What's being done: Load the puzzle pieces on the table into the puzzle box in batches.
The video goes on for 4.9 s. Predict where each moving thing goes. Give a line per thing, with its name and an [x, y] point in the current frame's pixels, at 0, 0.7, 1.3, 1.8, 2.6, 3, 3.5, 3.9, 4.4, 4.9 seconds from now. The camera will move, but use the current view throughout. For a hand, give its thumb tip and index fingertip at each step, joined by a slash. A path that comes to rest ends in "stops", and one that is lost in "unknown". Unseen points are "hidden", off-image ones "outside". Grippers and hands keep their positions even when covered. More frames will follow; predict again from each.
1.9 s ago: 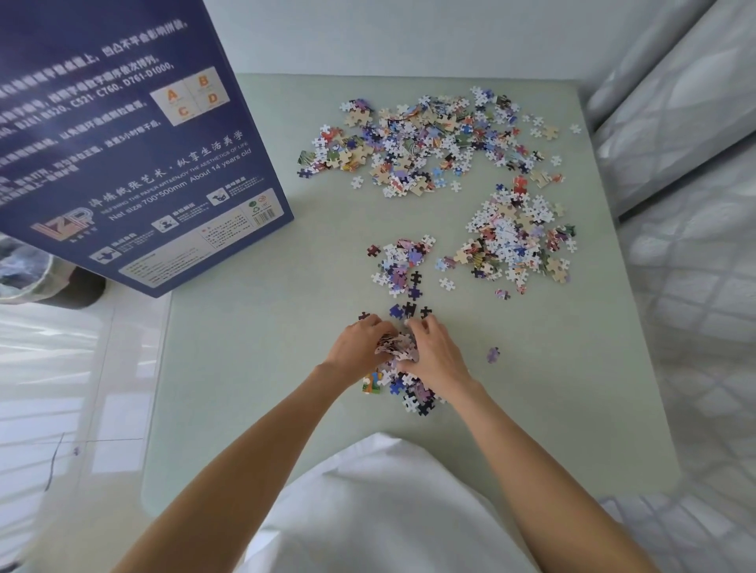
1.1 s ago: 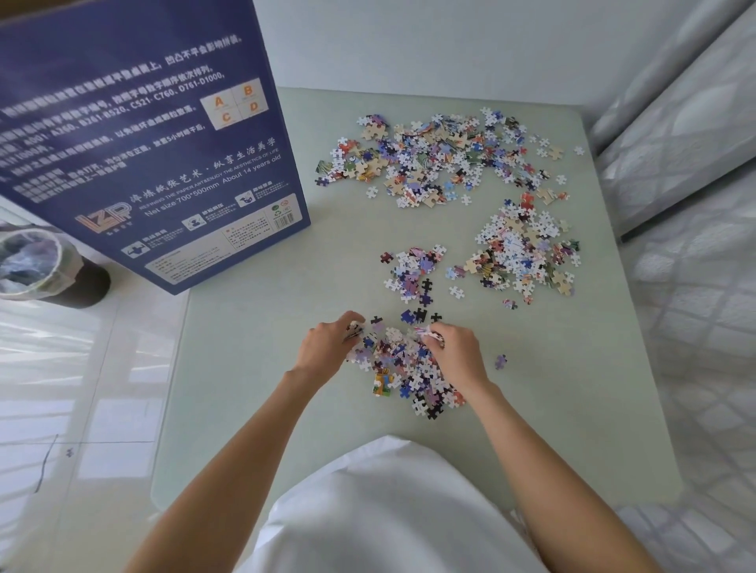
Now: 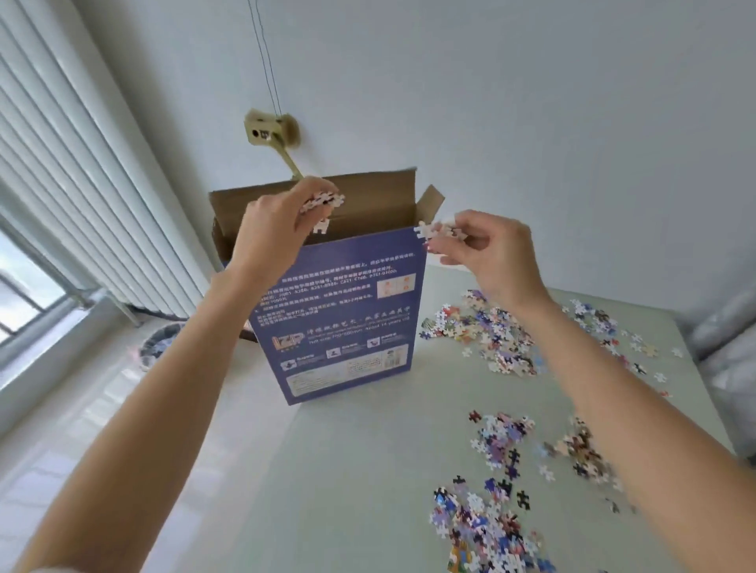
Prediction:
handful of puzzle pieces: [439, 233] [356, 221] hidden hidden hidden hidden hidden hidden hidden hidden
heap of puzzle pieces: [487, 532] [487, 532] [487, 532] [487, 532] [501, 533] [500, 529] [505, 529] [496, 533] [496, 534] [490, 519]
left hand: [327, 204]/[331, 189] [320, 218]/[324, 221] [367, 265]/[375, 258] [455, 458]/[454, 421] [505, 473]/[502, 440] [504, 458]/[503, 422] [512, 506]/[507, 456] [468, 559]/[476, 470] [473, 520]/[473, 477] [455, 489]/[462, 473]
right hand: [432, 243]/[436, 236] [348, 220]/[355, 222] [427, 283]/[425, 274] [536, 486]/[539, 456] [511, 492]/[508, 483] [623, 472]/[635, 456] [515, 522]/[541, 482] [492, 553]/[520, 491] [485, 545]/[507, 485] [494, 524]/[505, 490]

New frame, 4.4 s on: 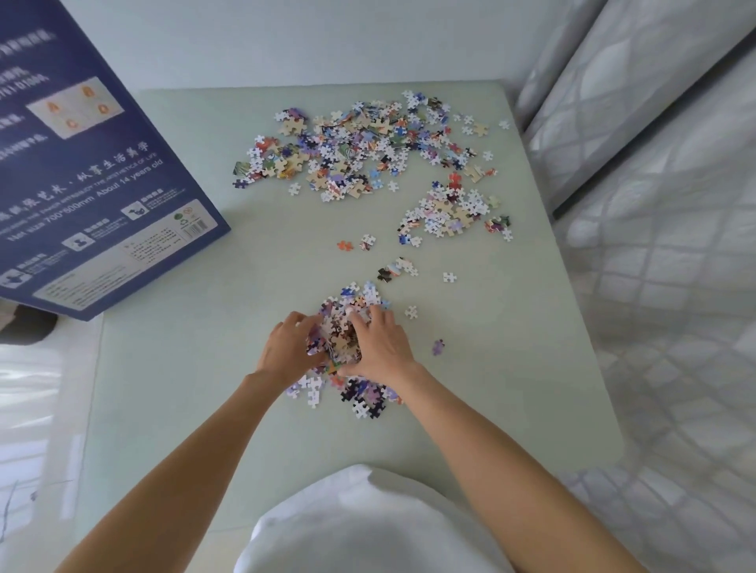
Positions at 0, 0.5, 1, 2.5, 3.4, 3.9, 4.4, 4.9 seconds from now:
handful of puzzle pieces: [318, 339] [303, 336] [302, 335] outside hidden hidden hidden hidden
handful of puzzle pieces: [347, 341] [356, 332] [351, 330] outside outside hidden hidden hidden
left hand: [326, 351]/[321, 315] [300, 333]/[308, 315] [313, 336]/[300, 315] outside outside outside outside [245, 313]/[245, 273]
right hand: [339, 366]/[354, 309] [346, 346]/[353, 314] [332, 347]/[360, 309] outside outside outside outside [334, 310]/[324, 286]

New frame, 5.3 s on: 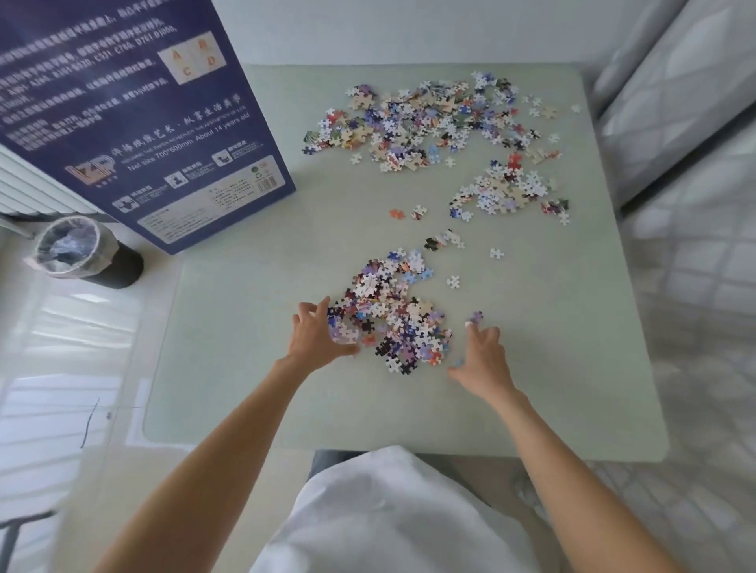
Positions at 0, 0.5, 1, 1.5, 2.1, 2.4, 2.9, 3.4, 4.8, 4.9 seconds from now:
handful of puzzle pieces: hidden hidden hidden [374, 310] [385, 308] [383, 305] [356, 294] [243, 180] hidden hidden
handful of puzzle pieces: hidden hidden hidden [396, 304] [432, 297] [440, 296] [437, 293] [363, 192] outside outside
heap of puzzle pieces: [387, 314] [375, 306] [375, 317] [388, 328] [394, 317] stops
left hand: [362, 347]/[328, 295] [378, 337]/[339, 285] [371, 335]/[346, 285] [385, 327]/[373, 284] [396, 329]/[383, 290] [388, 316]/[385, 291] [360, 296]/[366, 285] [243, 174]/[252, 150] outside outside
right hand: [447, 368]/[468, 324] [395, 298]/[390, 266] [380, 325]/[366, 275] [385, 314]/[389, 287] [423, 302]/[432, 282] [430, 303]/[441, 282] [424, 295]/[427, 282] [348, 199]/[339, 168] outside outside

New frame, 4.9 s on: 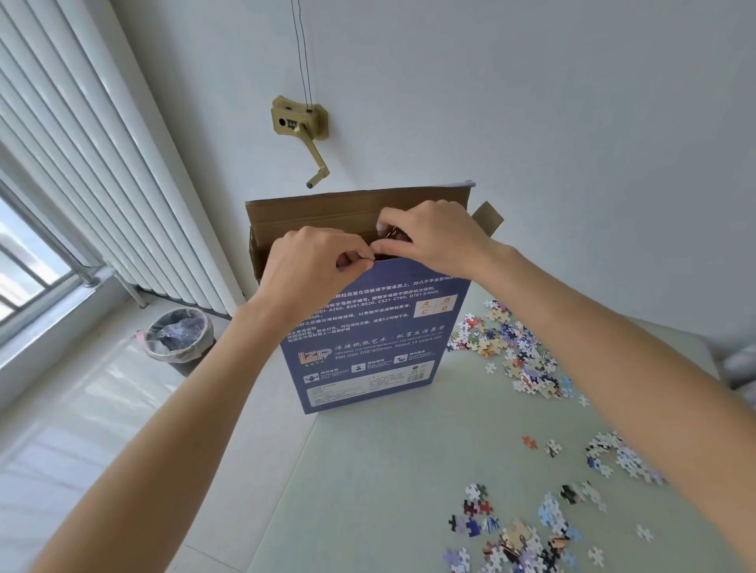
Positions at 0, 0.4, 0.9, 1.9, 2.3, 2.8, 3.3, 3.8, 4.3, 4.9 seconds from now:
handful of puzzle pieces: hidden hidden hidden hidden hidden hidden outside [484, 563] [472, 546] [417, 304]
handful of puzzle pieces: hidden hidden hidden hidden hidden hidden outside outside outside [529, 411]
heap of puzzle pieces: [514, 543] [514, 543] [514, 543] outside outside outside outside outside stops
left hand: [370, 256]/[373, 257] [368, 253]/[374, 252] [486, 476]/[501, 455] outside/[499, 487] outside/[514, 516] outside/[495, 530] outside/[500, 548] [480, 566]/[490, 544] [485, 554]/[481, 541] [428, 299]/[427, 287]
right hand: [370, 238]/[383, 229] [409, 235]/[397, 232] [556, 526]/[548, 493] [572, 514]/[573, 470] outside/[533, 535] outside/[523, 559] outside/[516, 556] outside/[522, 556] outside/[546, 559] [518, 401]/[515, 386]

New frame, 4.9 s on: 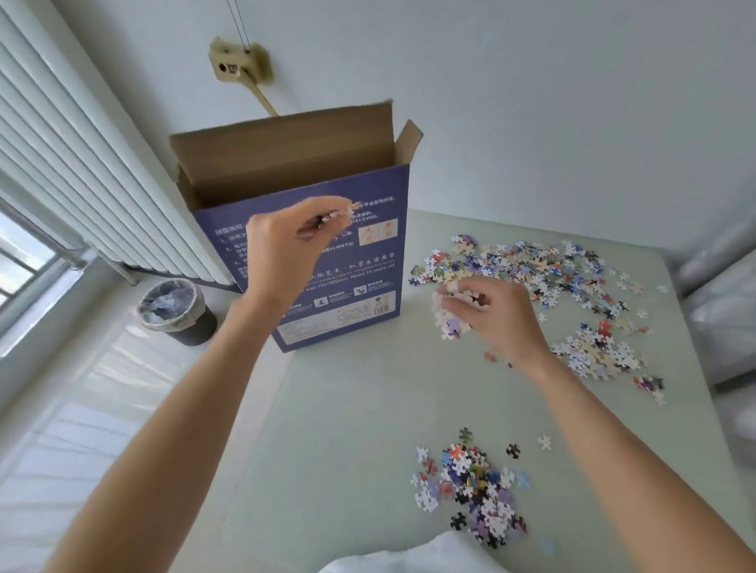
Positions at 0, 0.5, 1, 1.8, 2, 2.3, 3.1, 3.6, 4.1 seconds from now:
handful of puzzle pieces: [334, 216] [283, 174] hidden hidden hidden hidden hidden hidden hidden
handful of puzzle pieces: [456, 310] [335, 134] [322, 163] [336, 170] hidden hidden hidden hidden hidden
heap of puzzle pieces: [472, 488] [472, 488] [472, 488] [472, 488] [472, 488] [472, 488] [463, 477] [463, 476] [466, 502]
left hand: [342, 211]/[343, 201] [298, 168]/[305, 169] [290, 170]/[295, 169] [298, 196]/[305, 176] [295, 194]/[302, 176] [352, 266]/[359, 250] [464, 508]/[445, 446] [471, 500]/[455, 424] [469, 482]/[466, 443]
right hand: [445, 302]/[443, 290] [318, 119]/[320, 113] [308, 162]/[301, 155] [322, 154]/[325, 156] [312, 153]/[316, 154] [430, 258]/[422, 247] [489, 503]/[488, 466] [461, 492]/[467, 431] [468, 490]/[478, 448]

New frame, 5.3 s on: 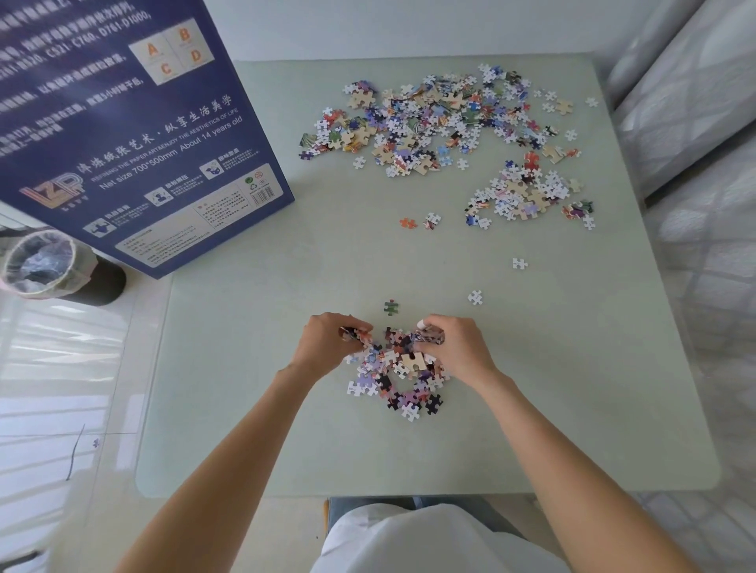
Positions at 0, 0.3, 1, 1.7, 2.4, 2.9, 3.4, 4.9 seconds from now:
handful of puzzle pieces: [353, 334] [358, 331] [132, 130] hidden hidden hidden hidden hidden
handful of puzzle pieces: [429, 334] [435, 332] [369, 159] outside hidden hidden hidden hidden
left hand: [361, 345]/[368, 326] [378, 338]/[373, 320] [148, 127]/[160, 108] outside outside [320, 294]/[323, 259] [386, 383]/[372, 341] [471, 126]/[467, 103]
right hand: [413, 343]/[418, 324] [419, 335]/[420, 321] [348, 173]/[337, 148] outside outside [407, 309]/[401, 294] [393, 396]/[430, 351] [552, 118]/[558, 100]

